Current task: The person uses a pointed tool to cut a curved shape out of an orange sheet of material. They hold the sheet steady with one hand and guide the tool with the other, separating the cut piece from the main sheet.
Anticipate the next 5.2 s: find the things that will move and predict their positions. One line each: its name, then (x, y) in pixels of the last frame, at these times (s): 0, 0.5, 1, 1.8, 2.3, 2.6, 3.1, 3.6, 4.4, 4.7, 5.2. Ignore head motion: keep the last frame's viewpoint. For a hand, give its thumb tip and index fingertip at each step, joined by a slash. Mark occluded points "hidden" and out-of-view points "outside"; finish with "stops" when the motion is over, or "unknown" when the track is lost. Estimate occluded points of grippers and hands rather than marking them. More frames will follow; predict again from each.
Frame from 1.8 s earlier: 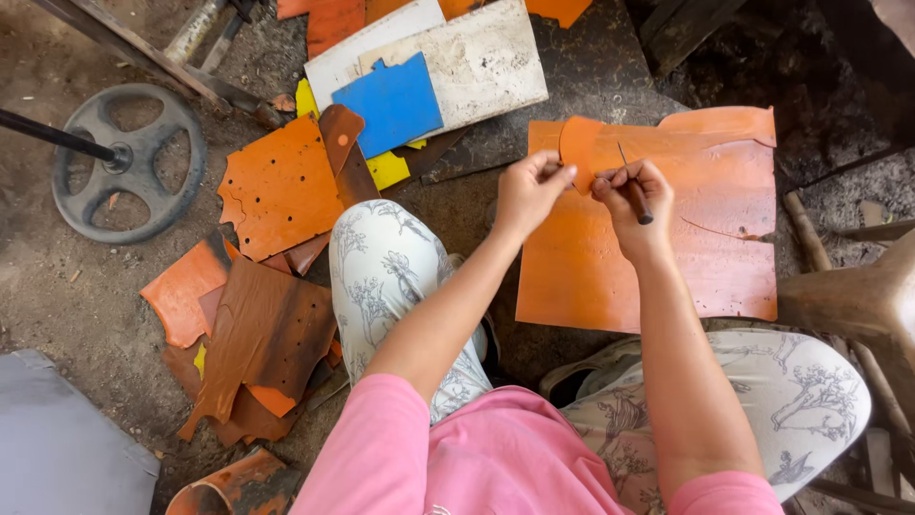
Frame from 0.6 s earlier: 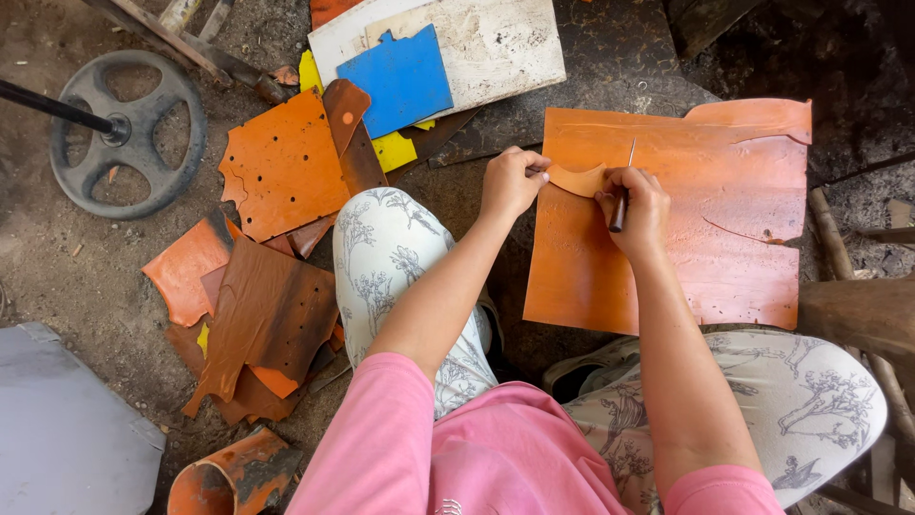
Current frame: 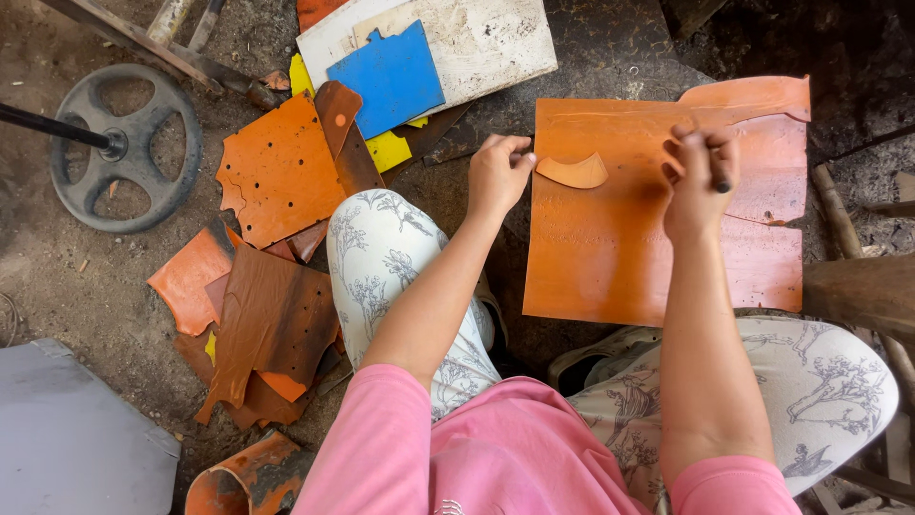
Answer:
pointed awl with dark wooden handle: (713, 164) (669, 166) (611, 155) (645, 138) (660, 153) (666, 187) (666, 208) (602, 235) (580, 215) (598, 216) (660, 200)
small curved orange template piece: (573, 173) (576, 173) (571, 180) (576, 183) (578, 185) (578, 185) (584, 186) (583, 188) (575, 184) (575, 188) (576, 192)
left hand: (533, 156)/(529, 141) (598, 224)/(593, 182) (592, 226)/(591, 190) (579, 218)/(591, 192) (578, 210)/(594, 189) (576, 209)/(593, 194) (588, 189)/(590, 186) (584, 191)/(589, 176) (571, 190)/(574, 180) (569, 195)/(573, 185) (579, 198)/(570, 185)
right hand: (691, 138)/(699, 137) (652, 143)/(662, 160) (596, 134)/(608, 156) (623, 129)/(642, 141) (640, 138)/(655, 156) (647, 173)/(664, 190) (648, 184)/(663, 205) (590, 212)/(596, 231) (567, 188)/(575, 204) (584, 192)/(598, 214) (643, 179)/(656, 203)

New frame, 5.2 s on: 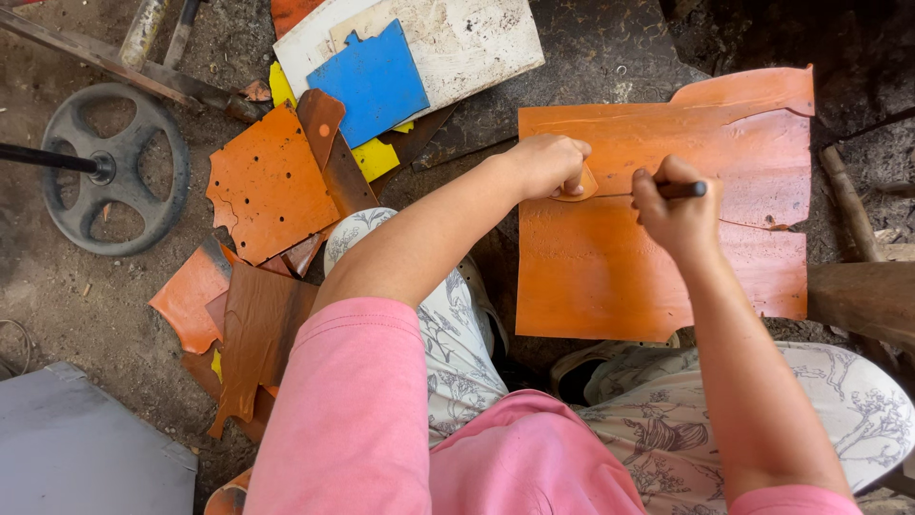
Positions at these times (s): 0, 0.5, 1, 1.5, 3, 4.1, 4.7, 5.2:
pointed awl with dark wooden handle: (656, 192) (644, 204) (611, 213) (608, 212) (639, 226) (714, 245) (577, 147) (574, 147)
left hand: (572, 193)/(561, 180) (575, 194)/(566, 178) (568, 193)/(562, 179) (566, 193)/(563, 180) (582, 178)/(590, 167) (594, 199)/(599, 192) (590, 215)/(585, 206) (588, 219)/(586, 211)
right hand: (637, 170)/(652, 196) (633, 182)/(644, 202) (593, 192)/(607, 215) (588, 192)/(609, 215) (632, 194)/(635, 219) (716, 210)/(714, 227) (553, 125)/(575, 150) (551, 131)/(569, 152)

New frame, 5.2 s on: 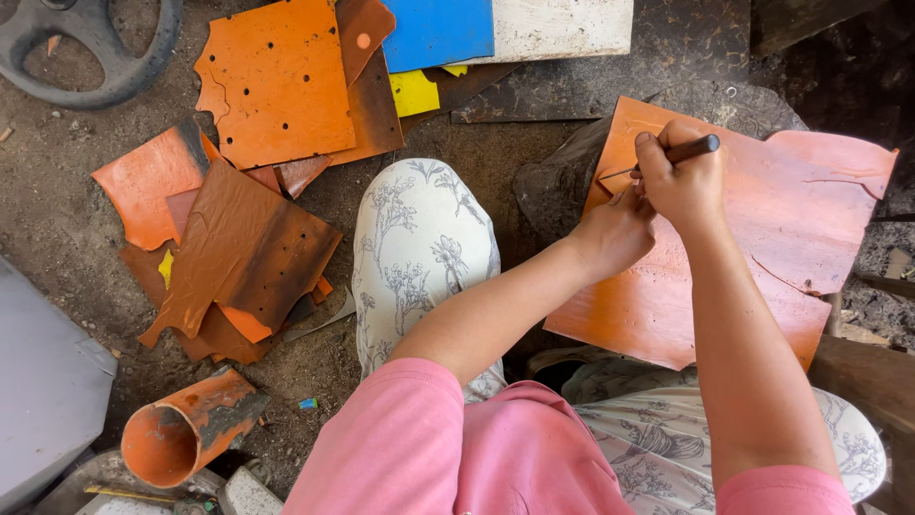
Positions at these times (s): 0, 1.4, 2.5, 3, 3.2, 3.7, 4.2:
pointed awl with dark wooden handle: (662, 159) (687, 161) (775, 187) (834, 224) (879, 233) (826, 213) (750, 169)
small curved orange template piece: (622, 187) (626, 188) (632, 185) (626, 174) (613, 154) (674, 134) (721, 151)
left hand: (634, 233)/(635, 224) (632, 225)/(630, 217) (633, 205)/(647, 194) (620, 164)/(586, 131) (610, 137)/(593, 122) (666, 109)/(662, 98) (715, 128)/(704, 112)
right hand: (643, 134)/(654, 162) (666, 138)/(678, 163) (749, 162)/(744, 166) (820, 191)/(808, 189) (871, 200)/(851, 198) (827, 174)/(795, 180) (704, 149)/(735, 160)

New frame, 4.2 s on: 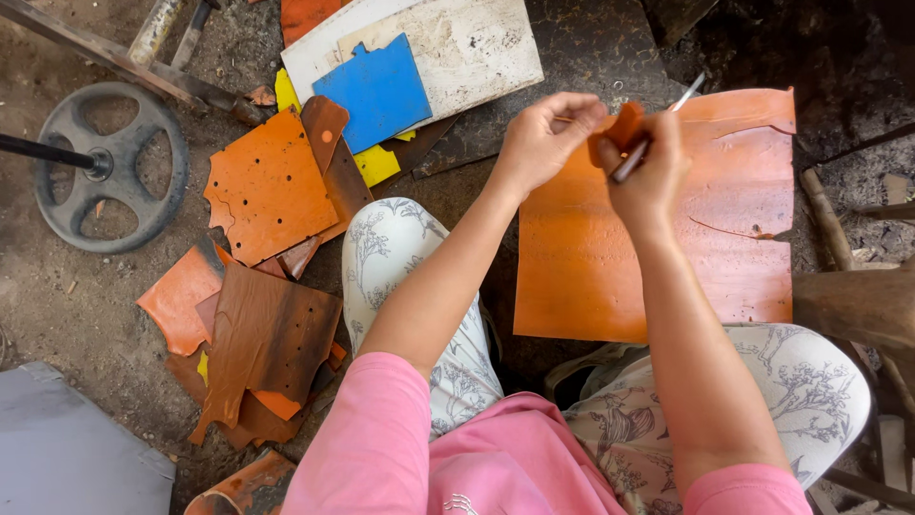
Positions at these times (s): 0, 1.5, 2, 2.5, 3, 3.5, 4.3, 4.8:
pointed awl with dark wooden handle: (648, 140) (629, 145) (631, 144) (656, 132) (659, 123) (604, 134) (595, 133) (614, 118)
small curved orange template piece: (618, 133) (561, 159) stops
left hand: (601, 116)/(593, 106) (531, 161)/(532, 149) (528, 154)/(530, 143) (592, 202)/(585, 167) (586, 207)/(578, 169) (573, 188)/(576, 163) stops
right hand: (603, 135)/(631, 136) (605, 151)/(609, 143) (614, 157)/(611, 138) (649, 108)/(640, 100) (652, 107)/(640, 107) (597, 107)/(595, 126) (582, 108)/(579, 130) (594, 103)/(603, 124)

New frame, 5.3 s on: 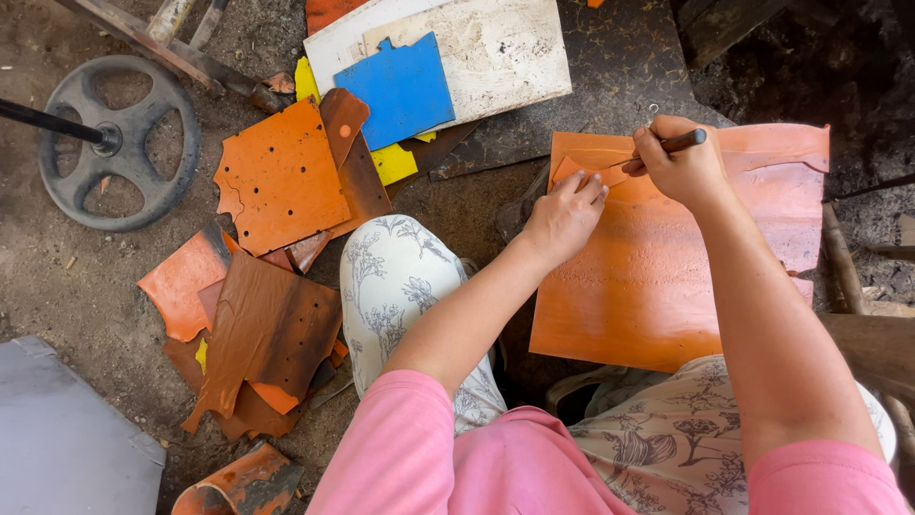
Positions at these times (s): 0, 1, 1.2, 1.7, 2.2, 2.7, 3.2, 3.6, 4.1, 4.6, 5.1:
pointed awl with dark wooden handle: (655, 152) (675, 159) (673, 162) (673, 164) (674, 168) (653, 216) (662, 229) (614, 234) (603, 232) (654, 216) (685, 199)
left hand: (589, 206)/(603, 187) (588, 201)/(600, 189) (590, 196)/(601, 189) (582, 190)/(599, 186) (592, 188)/(595, 188) (598, 190)/(592, 192) (602, 185)/(598, 178) (595, 188)/(596, 180) (588, 193)/(587, 184) stops
right hand: (639, 129)/(648, 154) (659, 134)/(659, 157) (657, 137)/(661, 163) (656, 138)/(658, 163) (658, 145)/(662, 170) (650, 187)/(649, 214) (663, 199)/(651, 215) (606, 202)/(596, 218) (589, 200)/(587, 216) (636, 190)/(633, 206) (671, 174)/(668, 195)

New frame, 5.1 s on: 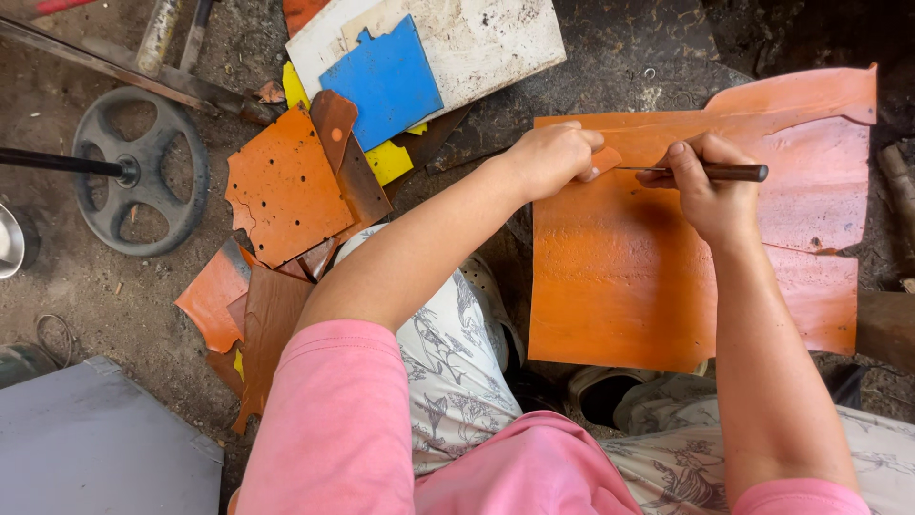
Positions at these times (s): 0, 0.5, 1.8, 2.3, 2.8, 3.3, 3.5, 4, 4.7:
pointed awl with dark wooden handle: (696, 170) (709, 164) (600, 125) (596, 159) (731, 190) (597, 220) (593, 216) (622, 215) (737, 236)
small curved orange template piece: (590, 162) (590, 159) (581, 147) (575, 149) (591, 151) (590, 167) (595, 166) (593, 162) (574, 160)
left hand: (592, 175)/(581, 165) (591, 174)/(586, 163) (646, 199)/(637, 164) (646, 184)/(656, 160) (620, 150)/(629, 152) (583, 166)/(579, 163) (583, 166)/(581, 163) (590, 161)/(594, 159) (562, 277)/(530, 255)
right hand: (676, 143)/(675, 167) (696, 138)/(688, 160) (570, 106)/(603, 129) (572, 142)/(589, 158) (721, 150)/(720, 167) (585, 193)/(586, 204) (579, 186)/(577, 197) (608, 192)/(612, 210) (717, 212)/(718, 208)

